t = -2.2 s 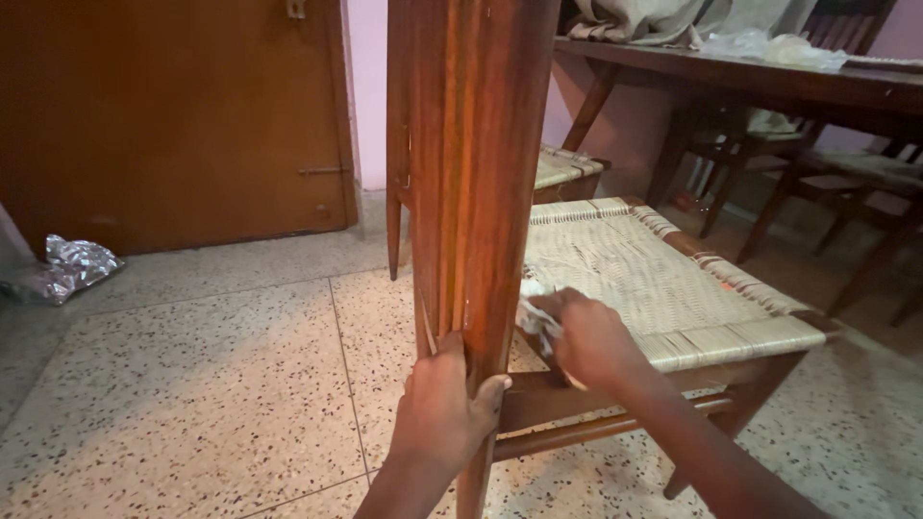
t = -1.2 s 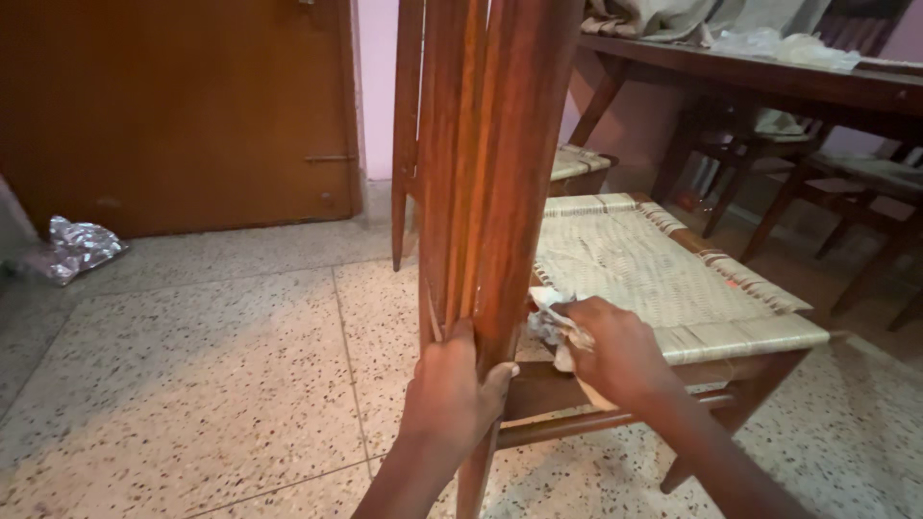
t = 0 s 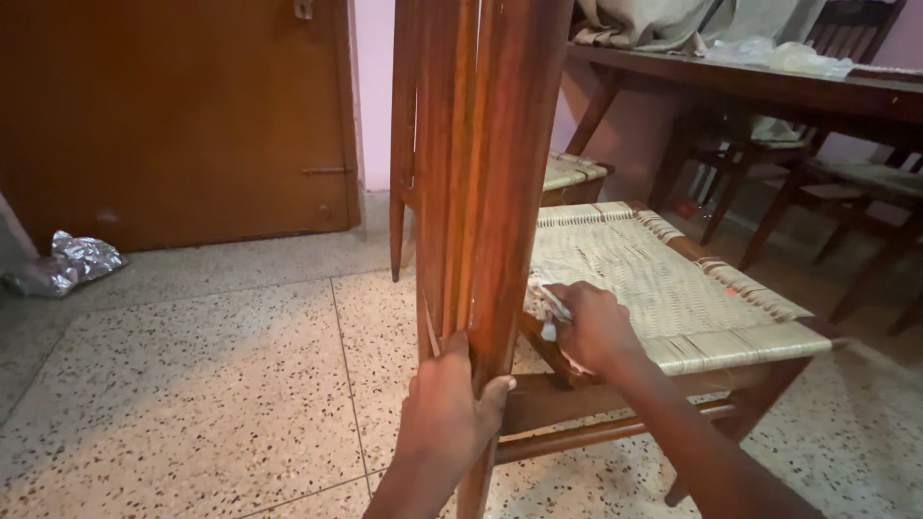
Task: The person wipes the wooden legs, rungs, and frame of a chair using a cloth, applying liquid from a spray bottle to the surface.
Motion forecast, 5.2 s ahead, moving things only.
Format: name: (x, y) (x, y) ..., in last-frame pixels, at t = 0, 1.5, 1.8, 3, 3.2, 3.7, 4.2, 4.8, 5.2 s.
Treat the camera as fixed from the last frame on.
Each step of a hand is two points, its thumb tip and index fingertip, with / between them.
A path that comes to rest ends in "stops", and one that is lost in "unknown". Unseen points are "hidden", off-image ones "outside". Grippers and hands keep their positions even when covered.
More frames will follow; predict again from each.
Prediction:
crumpled off-white cloth: (545, 306) (546, 329) (537, 311) (548, 338) (540, 320) (542, 342) (529, 307) (540, 325) (541, 320)
right hand: (564, 320)/(547, 295) (549, 332)/(536, 297) (546, 312)/(531, 282) (566, 351)/(550, 313) (549, 320)/(533, 291) (561, 351)/(544, 319) (535, 305)/(519, 280) (555, 329)/(541, 301) (549, 317)/(551, 298)

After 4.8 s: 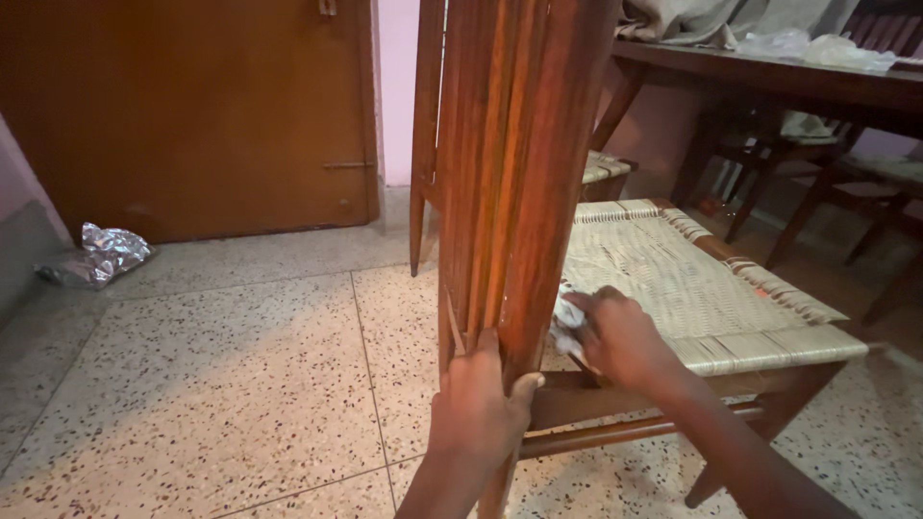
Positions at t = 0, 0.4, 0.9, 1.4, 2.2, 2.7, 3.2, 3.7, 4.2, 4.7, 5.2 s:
crumpled off-white cloth: (568, 324) (568, 319) (571, 321) (576, 334) (584, 346) (589, 355) (607, 374) (561, 301) (548, 372) (546, 324) (531, 374)
left hand: (535, 381)/(487, 337) (540, 382)/(489, 335) (540, 378)/(487, 333) (540, 378)/(491, 332) (536, 382)/(484, 328) (533, 377)/(490, 341) (540, 379)/(496, 352) (519, 379)/(520, 342) (501, 391)/(490, 311) (519, 392)/(511, 322) (483, 364)/(496, 322)
right hand: (584, 328)/(568, 300) (577, 317)/(578, 297) (581, 320)/(570, 291) (596, 341)/(578, 308) (549, 301)/(555, 285) (606, 378)/(600, 335) (601, 408)/(622, 350) (566, 311)/(578, 264) (537, 382)/(543, 361) (550, 321)/(579, 257) (530, 370)/(537, 334)

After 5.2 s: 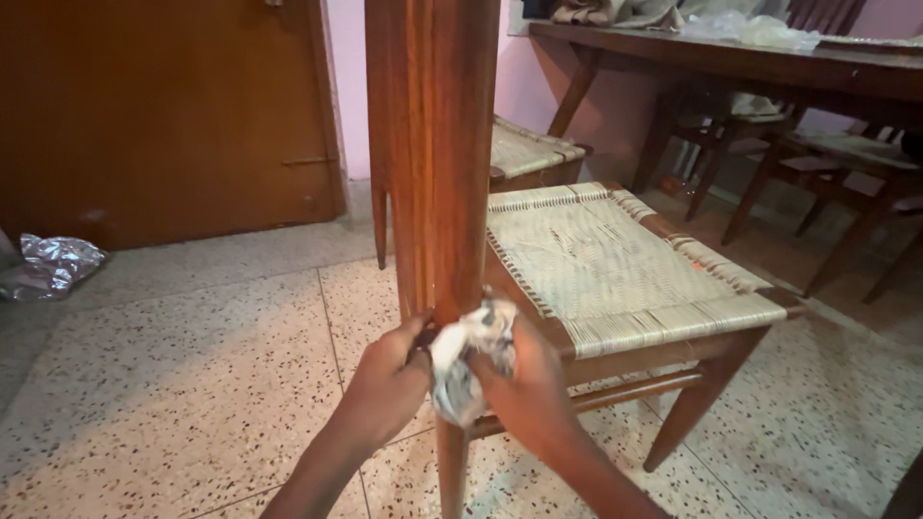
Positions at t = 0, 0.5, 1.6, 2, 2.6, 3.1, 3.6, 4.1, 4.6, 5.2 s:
crumpled off-white cloth: (467, 358) (471, 317) (483, 364) (482, 391) (482, 347) (482, 387) (488, 358) (481, 378) (489, 364) (486, 374)
left hand: (421, 351)/(436, 309) (416, 333)/(438, 318) (438, 389)/(428, 320) (442, 405)/(420, 323) (443, 409)/(416, 311) (438, 405)/(420, 312) (443, 419)/(420, 315) (443, 408)/(413, 309) (449, 416)/(421, 310) (446, 426)/(418, 317)
right hand: (465, 354)/(474, 319) (472, 312)/(497, 253) (510, 366)/(492, 303) (502, 427)/(485, 359) (498, 353)/(496, 324) (507, 397)/(498, 345) (502, 360)/(500, 327) (507, 387)/(500, 337) (509, 372)/(506, 326) (500, 384)/(495, 338)

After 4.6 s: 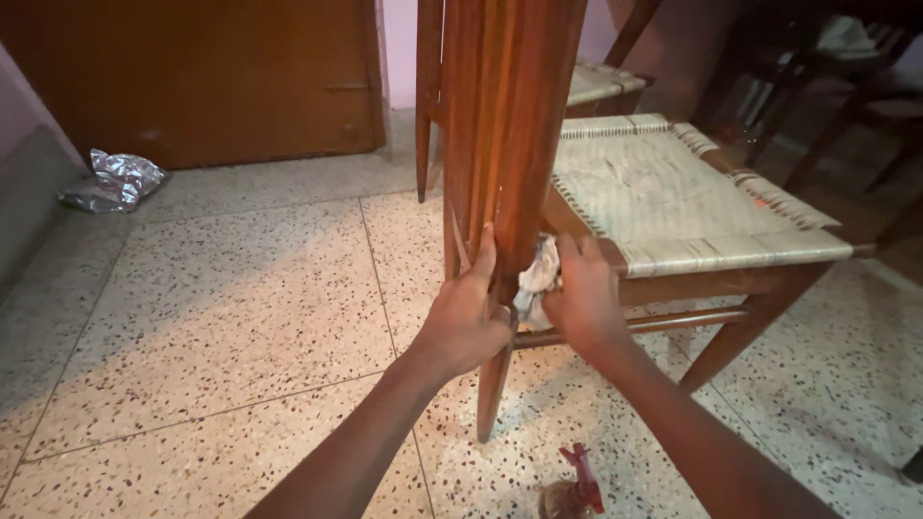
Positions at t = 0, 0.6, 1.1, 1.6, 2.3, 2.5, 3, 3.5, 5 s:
crumpled off-white cloth: (537, 280) (534, 286) (529, 292) (618, 321) (618, 310) (561, 311) (675, 320) (685, 289) (655, 311)
left hand: (500, 318)/(477, 219) (497, 326)/(473, 226) (492, 328)/(468, 235) (503, 313)/(471, 221) (508, 313)/(478, 219) (509, 316)/(477, 226) (511, 316)/(475, 224) (513, 316)/(478, 223) (513, 314)/(472, 218)
right hand: (555, 288)/(556, 244) (547, 296)/(547, 252) (524, 316)/(536, 261) (606, 356)/(594, 317) (579, 309)/(605, 298) (528, 325)/(585, 304) (679, 319)/(712, 317) (660, 300)/(683, 302) (669, 295)/(697, 293)

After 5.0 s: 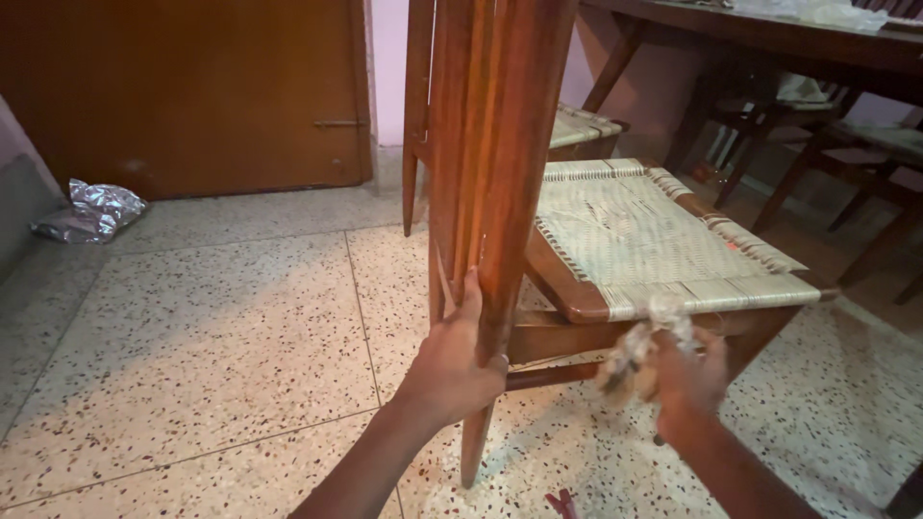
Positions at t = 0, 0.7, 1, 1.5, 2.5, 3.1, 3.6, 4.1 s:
crumpled off-white cloth: (646, 350) (572, 355) (527, 364) (697, 348) (551, 362) (670, 352) (536, 350) (635, 353)
right hand: (660, 335)/(688, 332) (573, 351)/(584, 349) (538, 370)/(552, 360) (713, 331)/(739, 328) (565, 364)/(577, 352) (685, 331)/(712, 329) (529, 359)/(537, 352) (648, 343)/(672, 340)

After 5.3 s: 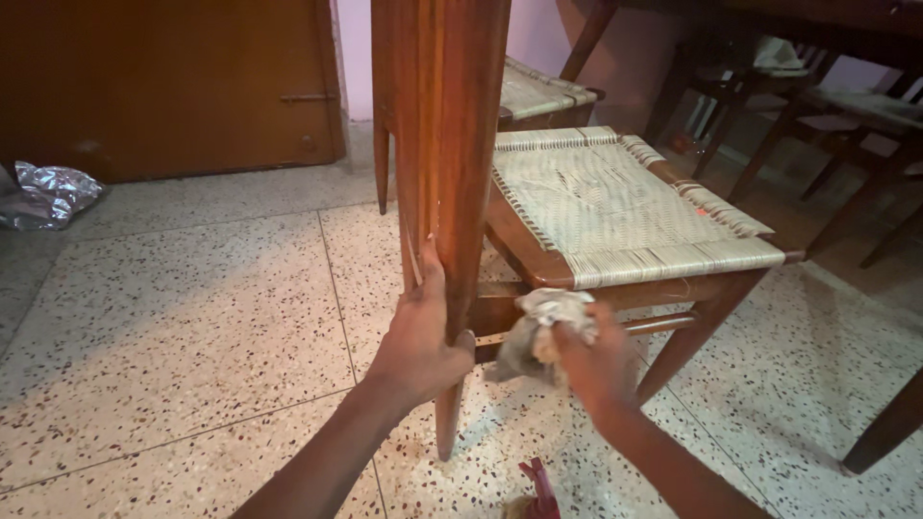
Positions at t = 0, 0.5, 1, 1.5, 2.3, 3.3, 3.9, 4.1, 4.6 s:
crumpled off-white cloth: (542, 333) (573, 320) (552, 315) (557, 325) (538, 325) (503, 321) (621, 322) (595, 326) (500, 350)
left hand: (462, 338)/(417, 236) (465, 338)/(422, 239) (477, 322)/(429, 233) (470, 337)/(422, 247) (483, 333)/(420, 236) (473, 344)/(425, 235) (469, 338)/(422, 260) (474, 333)/(423, 253) (475, 339)/(421, 253)
right hand: (559, 326)/(572, 316) (575, 310)/(589, 300) (562, 302)/(574, 300) (575, 306)/(594, 305) (553, 311)/(556, 303) (500, 325)/(507, 316) (632, 310)/(652, 310) (610, 308)/(629, 304) (504, 340)/(495, 336)

